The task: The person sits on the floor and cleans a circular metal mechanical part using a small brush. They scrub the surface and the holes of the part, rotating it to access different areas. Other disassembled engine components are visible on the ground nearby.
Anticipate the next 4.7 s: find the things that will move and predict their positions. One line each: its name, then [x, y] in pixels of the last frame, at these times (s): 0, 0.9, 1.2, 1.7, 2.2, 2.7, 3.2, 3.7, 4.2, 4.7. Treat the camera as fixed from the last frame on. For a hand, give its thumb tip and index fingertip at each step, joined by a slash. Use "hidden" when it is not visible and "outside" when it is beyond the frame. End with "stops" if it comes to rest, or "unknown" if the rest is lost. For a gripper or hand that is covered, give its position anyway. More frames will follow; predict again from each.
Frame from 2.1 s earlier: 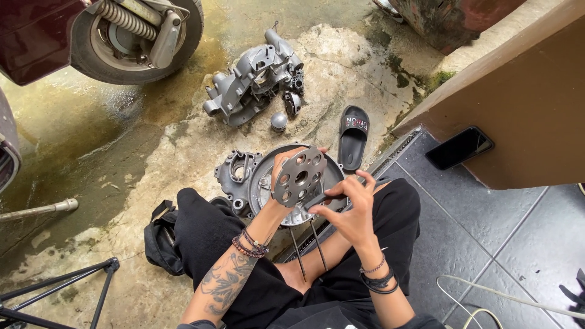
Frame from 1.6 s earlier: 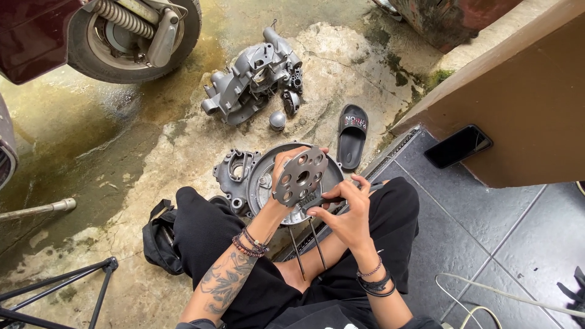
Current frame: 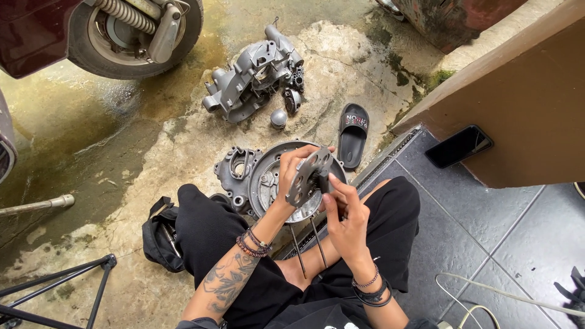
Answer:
round metal plate with holes: [308, 176] [317, 184] [320, 187] [316, 183] [315, 185] [321, 189] [317, 184] stops
small black brush: [325, 190] [339, 187] [348, 180] [340, 185] [339, 187] [348, 183] [337, 188] stops
left hand: [311, 158]/[332, 160] [314, 165]/[334, 167] [320, 171]/[340, 167] [316, 166]/[338, 165] [316, 168]/[337, 167] [324, 172]/[343, 167] [316, 168]/[337, 162] [321, 168]/[343, 160] stops
right hand: [326, 194]/[328, 176] [341, 184]/[353, 160] [353, 176]/[363, 154] [343, 183]/[352, 158] [342, 186]/[353, 162] [351, 183]/[364, 161] [337, 188]/[350, 165] stops

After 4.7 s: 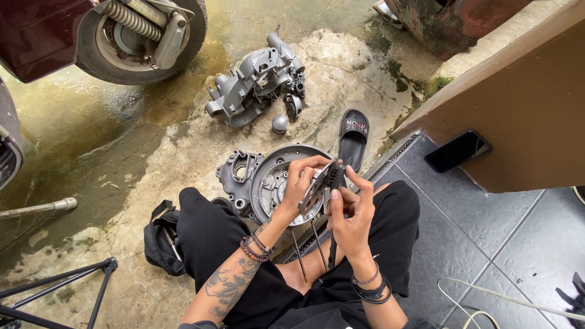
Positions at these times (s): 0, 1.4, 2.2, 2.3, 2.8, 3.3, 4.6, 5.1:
left hand: [321, 169]/[342, 161] [318, 169]/[337, 161] [319, 168]/[337, 164] [316, 166]/[335, 164] [317, 167]/[334, 171] [318, 169]/[333, 165] [319, 167]/[339, 164] [319, 166]/[338, 164]
right hand: [337, 192]/[346, 170] [333, 192]/[340, 172] [332, 191]/[338, 169] [322, 200]/[324, 182] [334, 185]/[339, 163] [332, 189]/[338, 169] [330, 194]/[331, 176] [330, 193]/[333, 174]

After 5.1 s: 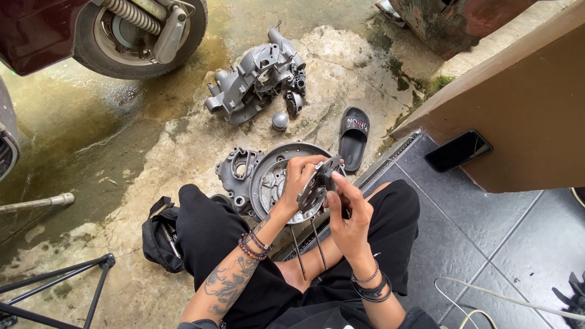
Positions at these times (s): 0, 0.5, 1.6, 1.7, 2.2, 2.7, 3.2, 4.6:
round metal plate with holes: [315, 184] [316, 184] [305, 174] [307, 174] [300, 173] [300, 173] [301, 171] [306, 172]
small black brush: [331, 189] [329, 191] [314, 192] [320, 185] [311, 184] [312, 181] [320, 171] [319, 176]
left hand: [320, 165]/[340, 163] [319, 163]/[337, 161] [303, 158]/[323, 148] [303, 161]/[319, 151] [297, 157]/[315, 147] [302, 157]/[320, 149] [300, 157]/[320, 149] [307, 156]/[330, 157]
right hand: [331, 192]/[335, 173] [327, 194]/[330, 176] [313, 196]/[320, 170] [319, 188]/[329, 161] [308, 190]/[316, 163] [311, 187]/[318, 161] [320, 174]/[327, 150] [319, 181]/[329, 157]

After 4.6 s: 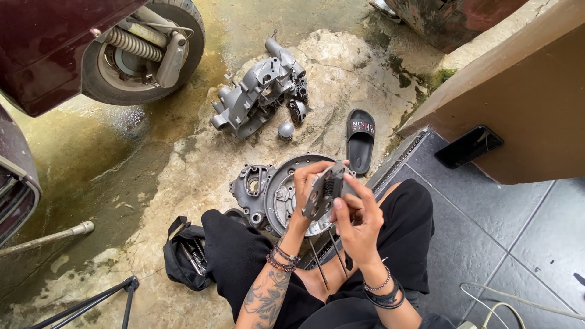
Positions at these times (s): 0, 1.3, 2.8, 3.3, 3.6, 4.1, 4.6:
round metal plate with holes: [323, 190] [317, 181] [317, 182] [312, 176] [313, 220] [331, 275] [317, 271]
small black brush: [337, 195] [322, 207] [319, 206] [348, 230] [364, 246] [355, 275] [344, 275]
left hand: [323, 174]/[345, 172] [312, 167]/[334, 157] [307, 164]/[328, 156] [301, 166]/[293, 149] [315, 192]/[314, 177] [318, 254]/[331, 252] [304, 256]/[318, 236]
right hand: [338, 199]/[345, 175] [322, 214]/[324, 191] [318, 212]/[320, 188] [346, 233]/[353, 208] [368, 248]/[362, 244] [349, 275]/[348, 266] [341, 272]/[346, 288]

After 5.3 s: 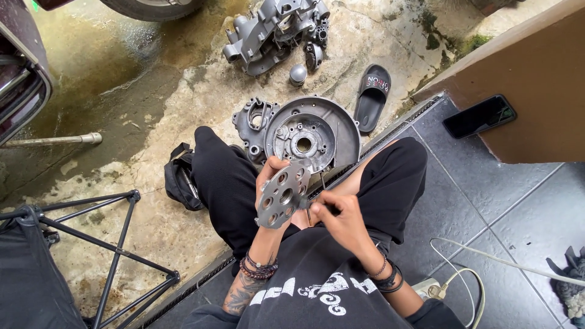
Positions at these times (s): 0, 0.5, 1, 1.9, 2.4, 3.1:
round metal plate with holes: [283, 196] [290, 195] [294, 192] [297, 193] [307, 200] [303, 193]
small black brush: [315, 205] [319, 194] [326, 189] [336, 174] [347, 181] [363, 162]
left hand: [265, 180]/[288, 171] [288, 175]/[298, 171] [289, 167]/[309, 170] [301, 173]/[315, 172] [312, 179]/[327, 177] [293, 168]/[324, 161]
right hand: [307, 203]/[315, 216] [316, 193]/[323, 205] [319, 187]/[327, 202] [329, 175]/[337, 184] [332, 192]/[352, 180] [323, 178]/[327, 160]

